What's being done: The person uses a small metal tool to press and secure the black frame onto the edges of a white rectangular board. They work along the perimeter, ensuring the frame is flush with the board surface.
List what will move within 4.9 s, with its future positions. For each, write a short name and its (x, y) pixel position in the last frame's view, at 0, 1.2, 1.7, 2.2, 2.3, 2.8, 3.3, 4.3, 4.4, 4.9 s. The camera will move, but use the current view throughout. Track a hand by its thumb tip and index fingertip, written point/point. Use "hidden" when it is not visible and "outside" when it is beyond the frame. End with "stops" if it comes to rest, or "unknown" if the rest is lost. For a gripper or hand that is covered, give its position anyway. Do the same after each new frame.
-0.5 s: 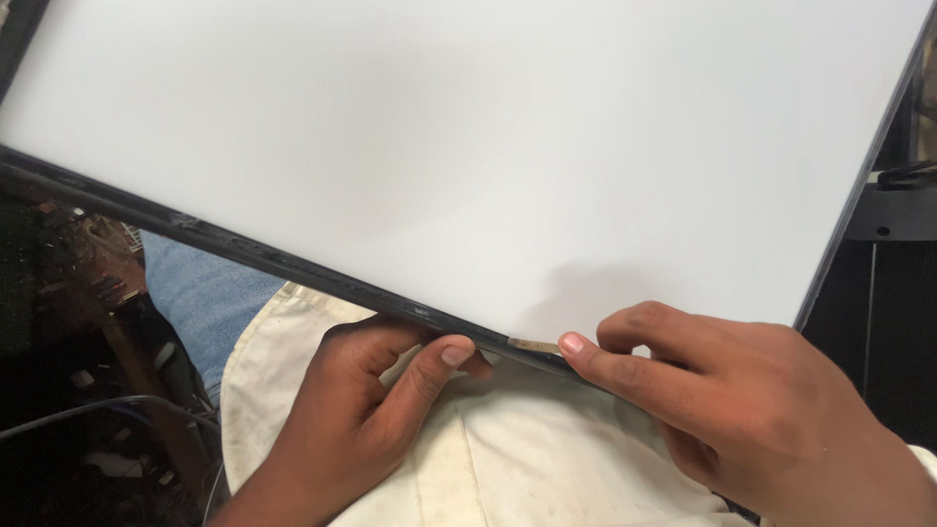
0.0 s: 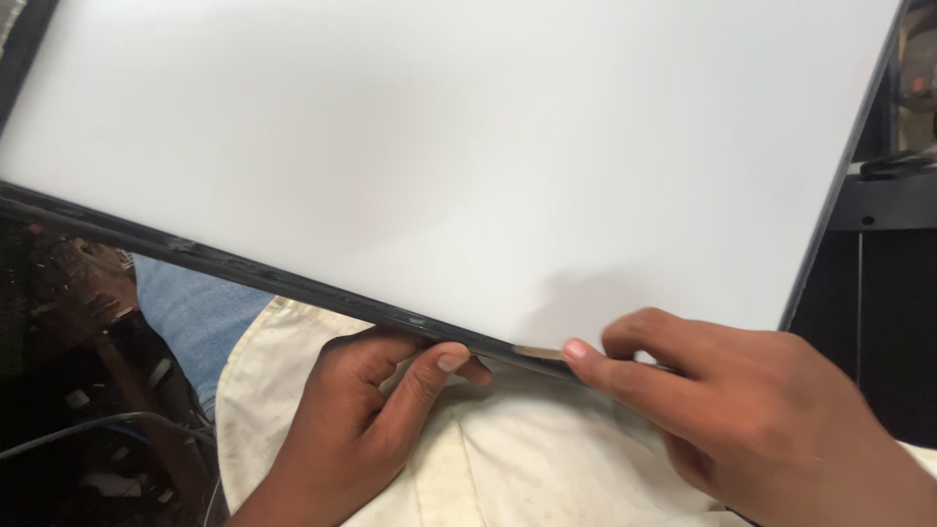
white board with black frame: (498, 117) (532, 88) (538, 67) (520, 42) (518, 38) (522, 32) (565, 1) outside outside outside
small metal spatula tool: (644, 365) (616, 373) (575, 362) (548, 351) (556, 349) (558, 350) (537, 345) (525, 322) (478, 295) (454, 288)
left hand: (456, 358)/(473, 374) (450, 344)/(467, 364) (371, 319)/(342, 260) (393, 341)/(306, 254) (392, 342)/(302, 247) (392, 342)/(306, 248) (397, 343)/(317, 243) (407, 347)/(327, 286) (408, 343)/(327, 291) (409, 347)/(335, 284)
right hand: (643, 391)/(561, 341) (610, 403)/(525, 336) (602, 393)/(501, 332) (585, 387)/(484, 322) (584, 383)/(483, 321) (577, 387)/(459, 317) (537, 367)/(451, 309) (472, 363)/(376, 290) (433, 351)/(331, 279) (416, 335)/(298, 271)

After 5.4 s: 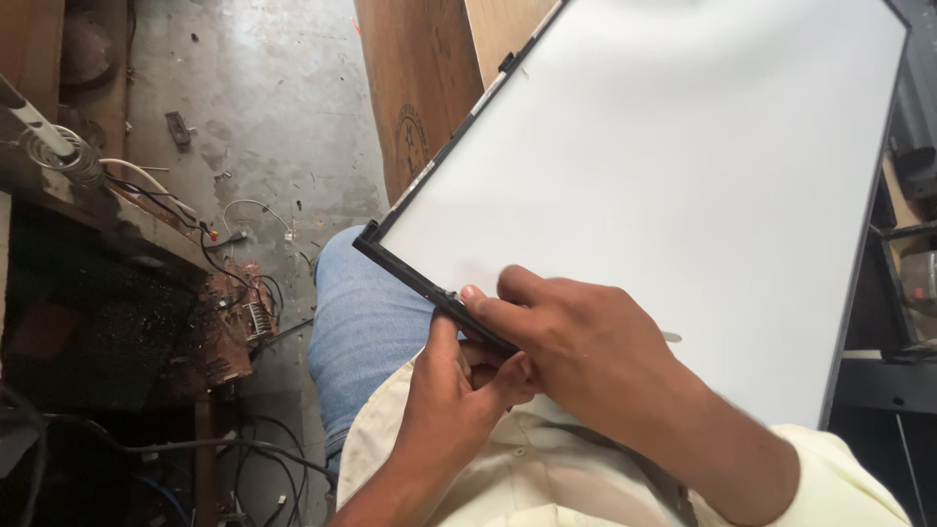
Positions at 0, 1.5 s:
small metal spatula tool: (564, 318) (611, 301)
left hand: (526, 360)/(496, 326) (502, 408)/(505, 407)
right hand: (523, 359)/(474, 298) (651, 328)/(636, 297)

